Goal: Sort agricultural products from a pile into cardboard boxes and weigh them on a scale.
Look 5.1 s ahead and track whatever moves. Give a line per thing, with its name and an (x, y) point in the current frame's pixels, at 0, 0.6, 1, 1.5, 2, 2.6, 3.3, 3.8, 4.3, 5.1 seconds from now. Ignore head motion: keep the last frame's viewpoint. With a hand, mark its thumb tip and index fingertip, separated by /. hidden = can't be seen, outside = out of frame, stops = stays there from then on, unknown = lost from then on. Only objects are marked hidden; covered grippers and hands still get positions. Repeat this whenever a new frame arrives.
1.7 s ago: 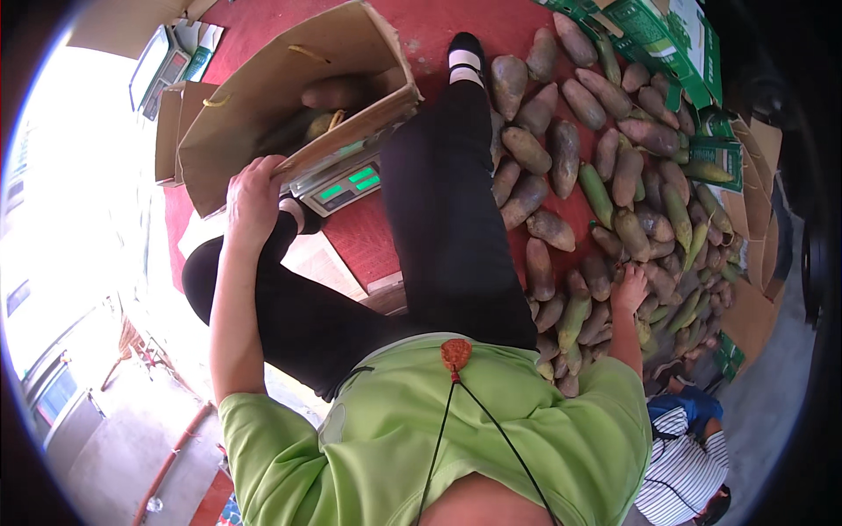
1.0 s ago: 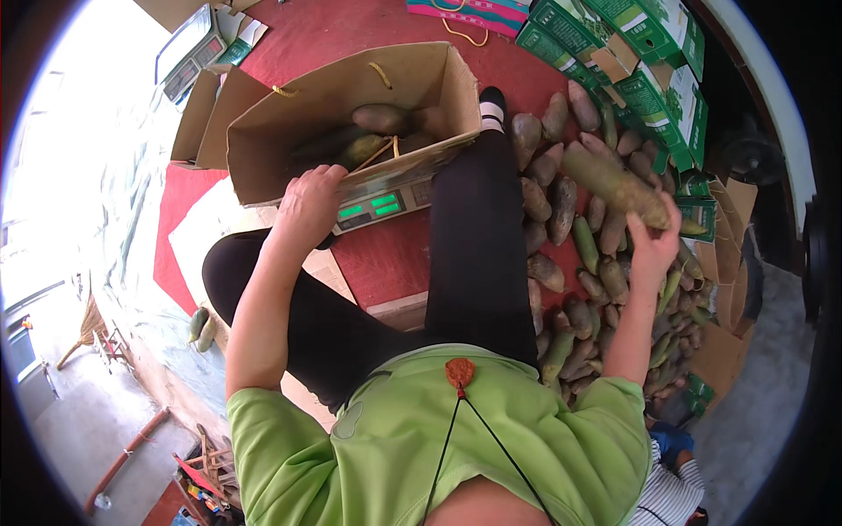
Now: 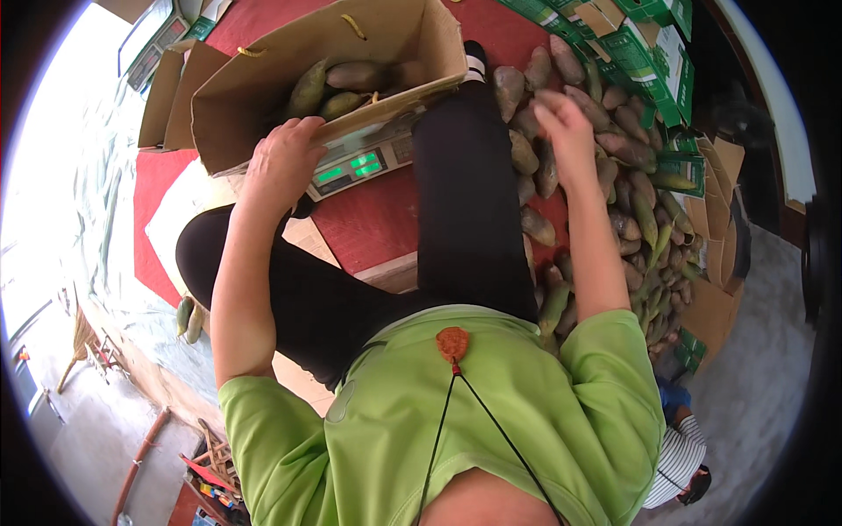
open cardboard box with yellow cord handles: (329, 85) (318, 81) (314, 80) (311, 80) (311, 76) (326, 78) stops
long green radish: (553, 309) (553, 309) (553, 309) (553, 309) (549, 317) (544, 326) (586, 48) (363, 71) (364, 101) (364, 101)
left hand: (316, 147)/(318, 121) (302, 146)/(308, 120) (298, 140)/(304, 114) (291, 141)/(298, 114) (291, 145)/(294, 119) (313, 147)/(311, 123) (318, 143)/(317, 125) (318, 145)/(317, 124) (321, 142)/(317, 118) (313, 144)/(314, 120)
right hand: (536, 111)/(534, 96) (481, 261)/(481, 256) (485, 260)/(486, 253) (506, 247)/(506, 241) (542, 279)/(559, 266) (544, 295)/(563, 282) (630, 83)/(676, 67) (432, 20)/outside (522, 184)/(523, 177) (492, 234)/(496, 231)

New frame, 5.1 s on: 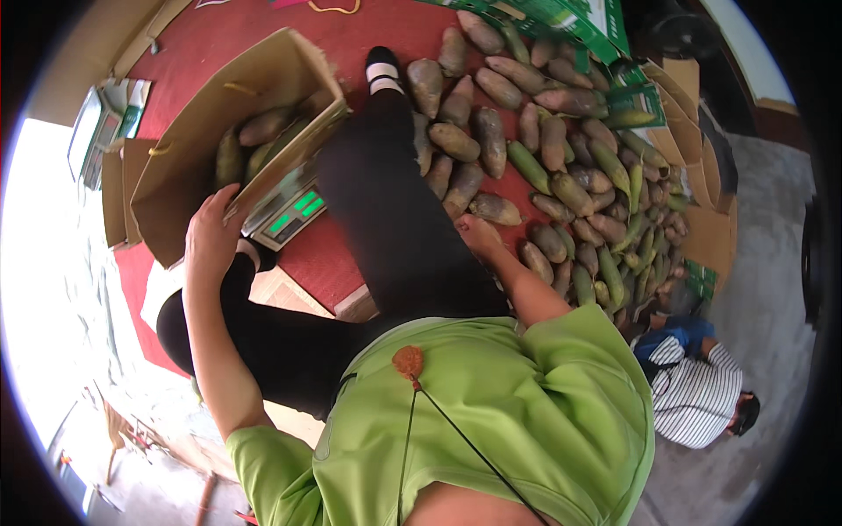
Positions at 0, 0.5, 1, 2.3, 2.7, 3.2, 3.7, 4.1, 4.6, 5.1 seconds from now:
stout brown radish: (454, 141) (454, 141) (444, 137) (483, 144) (460, 39) (272, 123) (298, 104) stops
left hand: (240, 211)/(235, 187) (240, 214)/(235, 187) (246, 219)/(236, 193) (231, 220)/(222, 194) (226, 215)/(215, 190) (207, 212)/(198, 196) (206, 215)/(198, 200) (214, 212)/(205, 197) (219, 211)/(211, 192) (227, 202)/(220, 181)
right hand: (454, 232)/(459, 227) (453, 165)/(461, 141) (450, 154)/(451, 124) (493, 142)/(515, 131) (466, 51)/(505, 7) (249, 133)/(211, 101) (460, 124)/(458, 112) (472, 202)/(471, 197) (460, 215)/(459, 209) (476, 191)/(477, 189)

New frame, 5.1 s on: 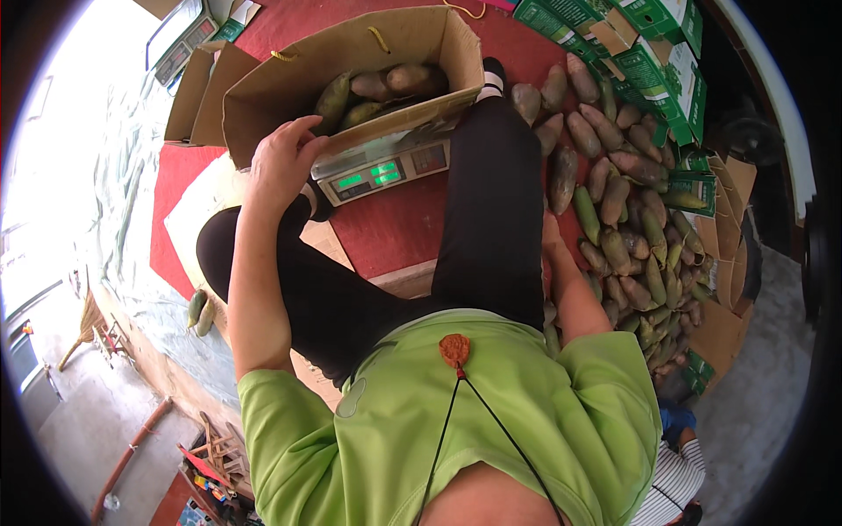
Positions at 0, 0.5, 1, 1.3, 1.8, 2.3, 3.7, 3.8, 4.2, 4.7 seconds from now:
open cardboard box with yellow cord handles: (353, 89) (353, 89) (353, 89) (353, 89) (353, 89) (337, 95) (231, 363) (238, 366) (281, 395) hidden
left hand: (321, 141)/(318, 120) (313, 147)/(309, 127) (309, 150)/(306, 129) (301, 143)/(296, 122) (271, 131)/(266, 105) (237, 137)/(220, 146) (213, 401)/(215, 408) (220, 403)/(221, 411) (214, 389)/(209, 391) (217, 222)/(214, 210)
right hand: (527, 215)/(528, 214) (509, 233)/(509, 223) (516, 227)/(518, 223) (516, 200)/(520, 195) (503, 76)/(508, 84) (454, 54)/(484, 61) (268, 309)/(269, 301) (277, 318)/(276, 308) (219, 323)/(226, 314) (360, 99)/(360, 97)

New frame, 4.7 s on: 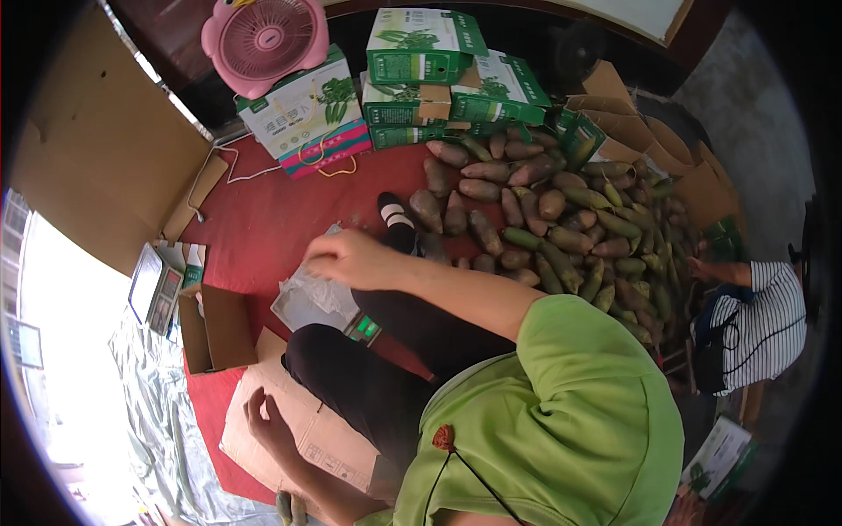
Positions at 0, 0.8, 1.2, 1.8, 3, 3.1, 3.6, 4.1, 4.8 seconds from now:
green and white printed cardboard box: (421, 46) (421, 46) (421, 46) (421, 46) (424, 47) (423, 45) (435, 68) (398, 90) (279, 231)
left hand: (266, 400)/(260, 392) (301, 406)/(304, 402) (299, 411)/(300, 407) (290, 409)/(288, 405) (332, 302)/(332, 293) (334, 302)/(334, 292) (340, 310)/(337, 299) (327, 314)/(324, 303) (291, 350)/(290, 345)
right hand: (311, 273)/(311, 272) (446, 260)/(447, 265) (451, 268)/(453, 273) (450, 234)/(449, 233) (429, 71)/(442, 72) (426, 70)/(436, 71) (462, 99)/(465, 99) (420, 108)/(420, 91) (335, 239)/(315, 232)

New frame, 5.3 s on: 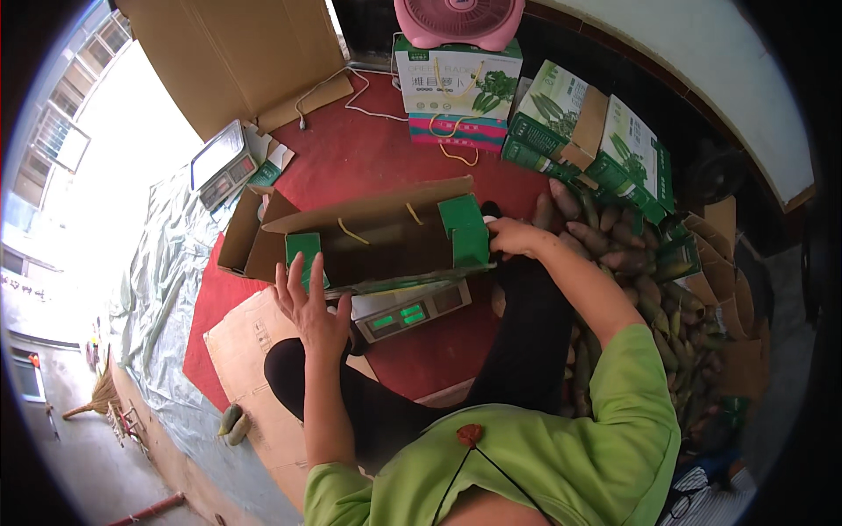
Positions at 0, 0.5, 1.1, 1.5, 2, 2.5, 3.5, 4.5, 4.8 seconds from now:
green and white printed cardboard box: (382, 243) (380, 237) (389, 241) (402, 243) (441, 244) (431, 247) (421, 244) (419, 245) (408, 253)
slender olive green radish: (607, 354) (607, 354) (607, 354) (607, 354) (607, 354) (607, 354) (590, 354) (583, 354) (599, 331)
left hand: (340, 292)/(321, 258) (353, 302)/(359, 293) (351, 311)/(355, 305) (359, 321)/(363, 293) (376, 327)/(381, 287) (382, 319)/(387, 283) (372, 314)/(380, 282) (373, 319)/(383, 285) (374, 321)/(387, 284)
right hand: (489, 248)/(483, 240) (463, 220)/(461, 201) (459, 230)/(457, 226) (488, 222)/(480, 205) (492, 228)/(485, 202) (574, 322)/(578, 312) (588, 377)/(609, 374) (588, 370)/(603, 355) (622, 326)/(623, 305)

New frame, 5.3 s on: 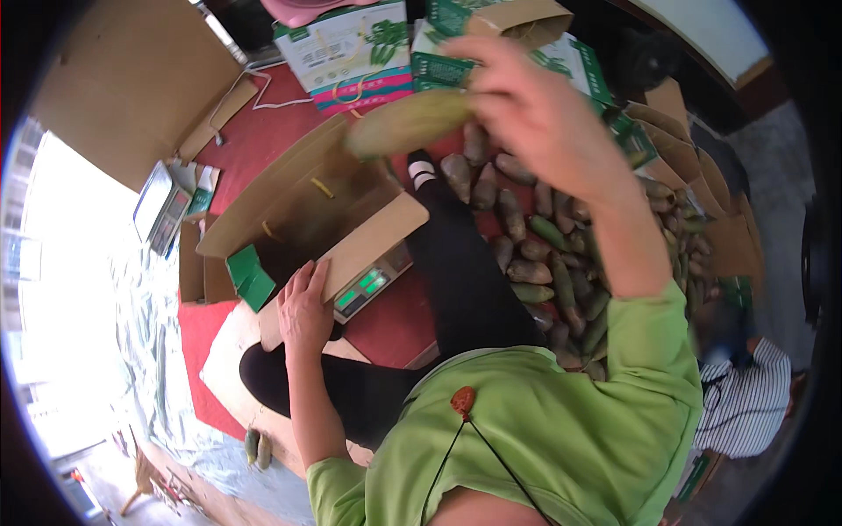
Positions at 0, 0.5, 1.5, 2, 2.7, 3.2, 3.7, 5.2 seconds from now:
green and white printed cardboard box: (313, 226) (315, 206) (314, 218) (311, 220) (321, 221) (318, 216) (316, 229) (308, 219)
thick green radish: (603, 258) (603, 258) (603, 258) (603, 258) (603, 258) (589, 260) (585, 250) (301, 235)
left hand: (325, 297)/(324, 260) (326, 297)/(325, 259) (313, 294)/(317, 259) (309, 293)/(310, 261) (310, 296)/(312, 262) (312, 294)/(312, 261) (309, 307)/(313, 268) (319, 298)/(327, 268)
right hand: (485, 104)/(458, 68) (285, 243)/(279, 238) (540, 240)/(539, 234) (588, 290)/(591, 287) (599, 289)/(607, 290) (564, 299)/(576, 294) (564, 283)/(587, 278) (335, 230)/(329, 216)

